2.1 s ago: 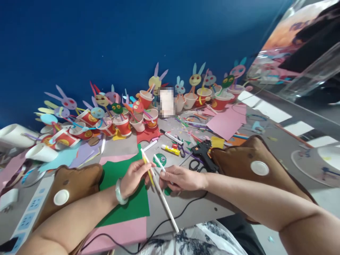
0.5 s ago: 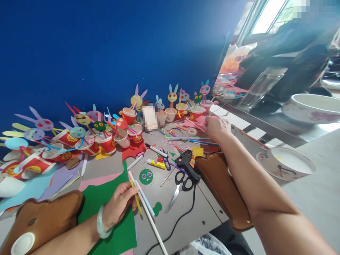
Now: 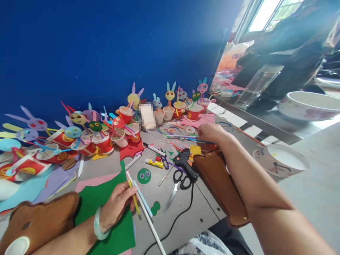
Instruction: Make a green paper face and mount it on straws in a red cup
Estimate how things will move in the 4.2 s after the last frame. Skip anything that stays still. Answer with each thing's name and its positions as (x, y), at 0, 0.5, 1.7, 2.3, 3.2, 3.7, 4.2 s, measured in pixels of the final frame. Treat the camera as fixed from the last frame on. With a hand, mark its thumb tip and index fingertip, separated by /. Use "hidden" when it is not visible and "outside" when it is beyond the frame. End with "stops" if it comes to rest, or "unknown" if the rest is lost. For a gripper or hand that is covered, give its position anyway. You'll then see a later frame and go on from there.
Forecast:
bright blue straw: (190, 137) (190, 137) (187, 132) (192, 123) (195, 121) (194, 125) (193, 130)
right hand: (200, 137)/(200, 135) (196, 138)/(199, 138) (190, 137)/(192, 137) (187, 131)/(187, 132) (187, 130)/(187, 129) (194, 132)/(194, 132) (193, 133)/(193, 130)

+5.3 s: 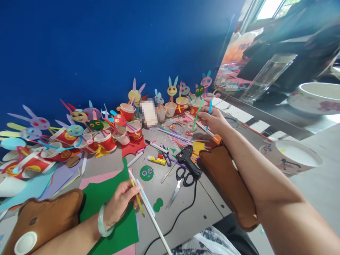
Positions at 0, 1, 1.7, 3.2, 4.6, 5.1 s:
bright blue straw: (210, 108) (196, 130) (209, 115) (224, 108) (213, 110) (185, 118)
green straw: (198, 114) hidden (203, 112) (222, 102) (208, 108) hidden
right hand: (196, 112)/(200, 116) (203, 135)/(200, 131) (196, 114)/(193, 113) (208, 102)/(207, 100) (196, 111)/(198, 109) (183, 121)/(182, 118)

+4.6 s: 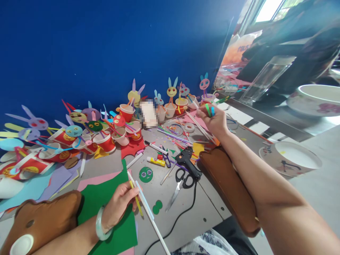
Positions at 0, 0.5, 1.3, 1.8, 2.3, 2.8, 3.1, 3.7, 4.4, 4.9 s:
long white straw: (148, 214) (149, 215) (147, 212) (150, 215) (150, 214) (146, 205) (142, 199) (148, 207) (159, 196) (153, 152)
yellow straw: (136, 198) (134, 200) (132, 199) (133, 199) (134, 199) (130, 192) (127, 188) (130, 186) (129, 185) (125, 190)
pale blue straw: (145, 200) (145, 200) (144, 199) (145, 203) (144, 201) (140, 195) (136, 191) (139, 187) (129, 188) (123, 186)
bright blue straw: (212, 111) (184, 119) (177, 118) (172, 117) (180, 118) (174, 131) (171, 139) (155, 174) (155, 168) (172, 144)
green straw: (208, 110) hidden hidden hidden (175, 114) (171, 129) (169, 137) (151, 172) (152, 164) (170, 142)
pair of white straws: hidden hidden hidden hidden (156, 137) (158, 154) (166, 165) (156, 210) (155, 203) (160, 164)
left hand: (141, 187)/(139, 197) (140, 186)/(138, 196) (140, 186)/(139, 195) (140, 187)/(140, 194) (138, 188)/(138, 191) (134, 181)/(133, 184) (133, 177)/(131, 181) (133, 175)/(133, 181) (131, 174)/(135, 178) (126, 169)/(133, 177)
right hand: (195, 113)/(198, 111) (183, 122)/(182, 120) (174, 123)/(174, 119) (171, 120)/(170, 119) (158, 120)/(169, 125) (157, 132)/(168, 135) (156, 142)/(167, 145) (139, 188)/(150, 183) (140, 180)/(147, 181) (154, 144)/(160, 146)

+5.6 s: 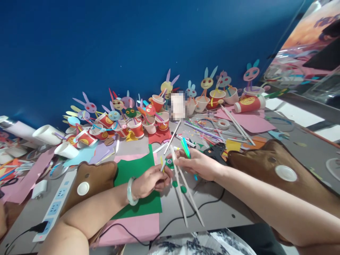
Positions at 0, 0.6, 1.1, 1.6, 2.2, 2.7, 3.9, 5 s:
yellow straw: (162, 164) (186, 147) (208, 132) stops
pale blue straw: (164, 166) (175, 164) hidden hidden hidden hidden hidden hidden
bright blue straw: (190, 158) (196, 146) (199, 146) (192, 150) (191, 151) (199, 141) (176, 171) (175, 172)
green straw: (187, 152) (194, 142) (199, 139) (191, 146) (189, 147) (196, 140) (175, 170) (174, 171)
pair of white straws: (184, 186) (180, 167) (180, 163) (171, 172) (169, 173) (166, 176) (168, 176) (162, 168)
left hand: (170, 172)/(170, 175) (170, 174)/(174, 171) (169, 166)/(171, 164) (171, 174)/(176, 184) (171, 174)/(176, 184) (170, 174)/(171, 186) (166, 167)/(169, 174) (163, 162)/(166, 165)
right hand: (173, 161)/(176, 162) (179, 145)/(182, 148) (183, 141)/(186, 146) (174, 149)/(179, 153) (175, 148)/(175, 154) (183, 142)/(181, 141) (163, 180)/(164, 190) (163, 182)/(166, 193)

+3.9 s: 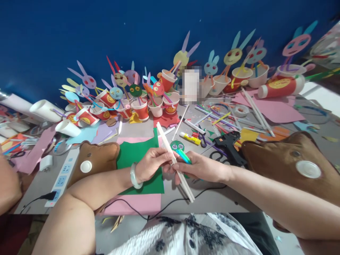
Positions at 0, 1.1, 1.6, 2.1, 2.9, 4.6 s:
bright blue straw: (185, 158) (183, 159) (181, 162) (184, 154) (185, 162) (248, 112)
green straw: (182, 157) (181, 158) (180, 162) (182, 154) (185, 153) (228, 127)
pair of white straws: (175, 162) (169, 154) (169, 155) (168, 157) (178, 176) (174, 170)
left hand: (175, 153)/(176, 160) (171, 148)/(173, 151) (170, 145)/(174, 149) (170, 146)/(171, 149) (184, 169)/(185, 175) (179, 159)/(179, 164)
right hand: (171, 166)/(169, 175) (170, 169)/(172, 178) (169, 171)/(172, 183) (171, 158)/(175, 171) (176, 147)/(168, 155) (247, 101)/(219, 94)

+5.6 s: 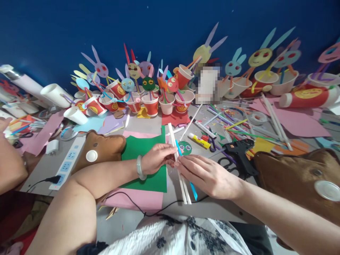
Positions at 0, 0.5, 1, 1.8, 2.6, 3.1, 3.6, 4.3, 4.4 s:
bright blue straw: (186, 170) (179, 170) (181, 179) (180, 179) (183, 177) (200, 193) (186, 191) (176, 177) (176, 177)
pair of white straws: (178, 164) (176, 161) (178, 169) (180, 166) (180, 170) (182, 173) (183, 168) (180, 169) (181, 171)
left hand: (182, 147)/(182, 155) (182, 148)/(180, 154) (187, 161)/(187, 165) (189, 163)/(181, 170) (190, 164)/(187, 171) (190, 165)/(184, 175) (191, 167)/(187, 176) (189, 162)/(190, 167) (190, 163)/(190, 168)
right hand: (185, 173)/(174, 168) (188, 175)/(174, 172) (183, 154)/(182, 158) (182, 153)/(188, 158) (183, 155)/(187, 157) (181, 156)/(188, 159) (179, 161)/(186, 159) (188, 148)/(188, 132) (187, 150)/(188, 128)

